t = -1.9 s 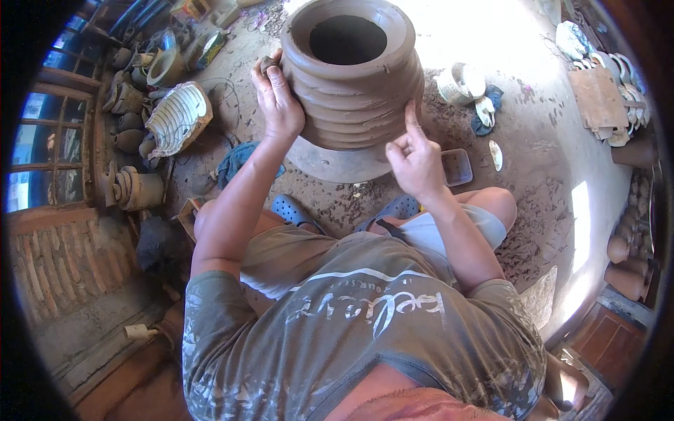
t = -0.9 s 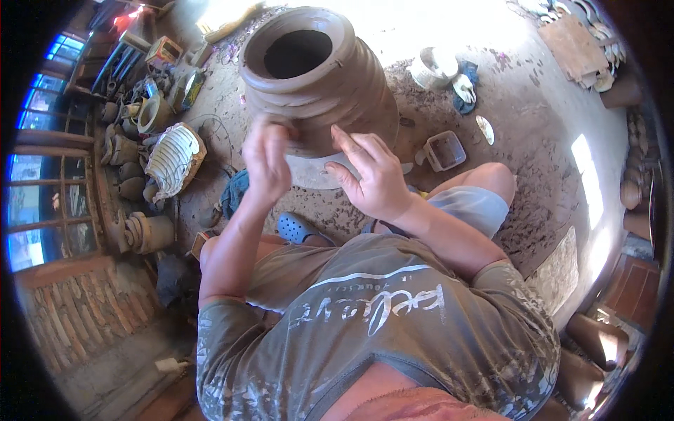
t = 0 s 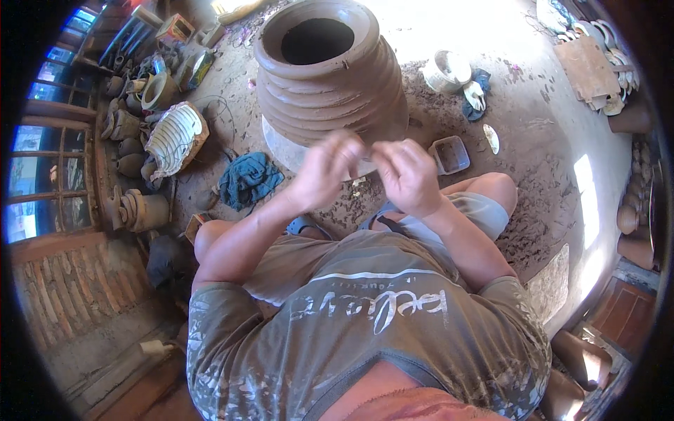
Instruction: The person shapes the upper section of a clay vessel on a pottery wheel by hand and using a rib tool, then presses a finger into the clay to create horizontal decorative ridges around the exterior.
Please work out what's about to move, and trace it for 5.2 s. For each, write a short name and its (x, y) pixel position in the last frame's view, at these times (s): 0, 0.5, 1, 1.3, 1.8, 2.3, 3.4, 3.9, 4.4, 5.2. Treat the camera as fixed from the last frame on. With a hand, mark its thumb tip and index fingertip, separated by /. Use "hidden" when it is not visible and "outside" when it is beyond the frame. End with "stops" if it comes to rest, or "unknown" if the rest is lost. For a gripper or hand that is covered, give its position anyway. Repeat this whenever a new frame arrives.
round pottery wheel: (290, 153) (320, 163) (328, 162) (337, 160) (338, 163) (347, 159) (340, 161) (329, 160) (337, 161) (332, 163)
small lump of clay: (306, 115) (252, 71) (251, 70) (252, 76) (257, 93) (266, 98) (266, 100) (251, 84) (256, 88) (263, 96)
left hand: (353, 142)/(357, 151) (259, 70)/(255, 60) (260, 70)/(258, 63) (261, 74)/(258, 65) (265, 90)/(251, 79) (260, 101)/(262, 85) (269, 105)/(279, 96) (254, 83)/(247, 70) (245, 65)/(251, 52) (272, 98)/(256, 83)
right hand: (376, 160)/(378, 148) (343, 138)/(351, 131) (357, 133)/(383, 134) (408, 89)/(414, 85) (376, 134)/(393, 96) (322, 187)/(316, 160) (390, 132)/(394, 123) (360, 128)/(373, 130) (395, 100)/(407, 100) (360, 156)/(382, 112)

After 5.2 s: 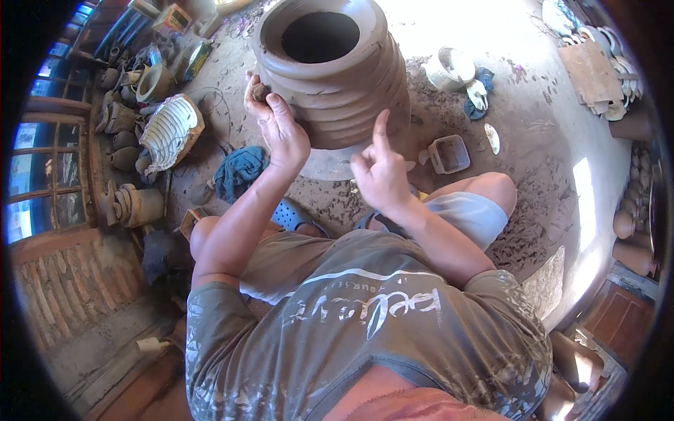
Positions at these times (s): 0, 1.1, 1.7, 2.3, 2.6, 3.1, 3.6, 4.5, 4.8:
round pottery wheel: (331, 163) (294, 157) (336, 163) (330, 162) (337, 161) (330, 164) (319, 164) (283, 153) (339, 164)
small lump of clay: (260, 93) (359, 157) (259, 83) (247, 56) (244, 47) (249, 75) (261, 97) (262, 89) (262, 87)
left hand: (269, 95)/(253, 78) (364, 152)/(367, 162) (262, 86)/(254, 69) (244, 60)/(250, 47) (251, 53)/(253, 40) (250, 77)/(246, 65) (265, 99)/(259, 82) (343, 135)/(349, 140) (266, 91)/(264, 73)
right hand: (360, 156)/(385, 111) (373, 160)/(371, 146) (374, 121)/(378, 116) (354, 122)/(379, 128) (397, 95)/(407, 94) (380, 133)/(391, 92) (330, 169)/(338, 128) (369, 150)/(369, 139) (385, 121)/(385, 112)

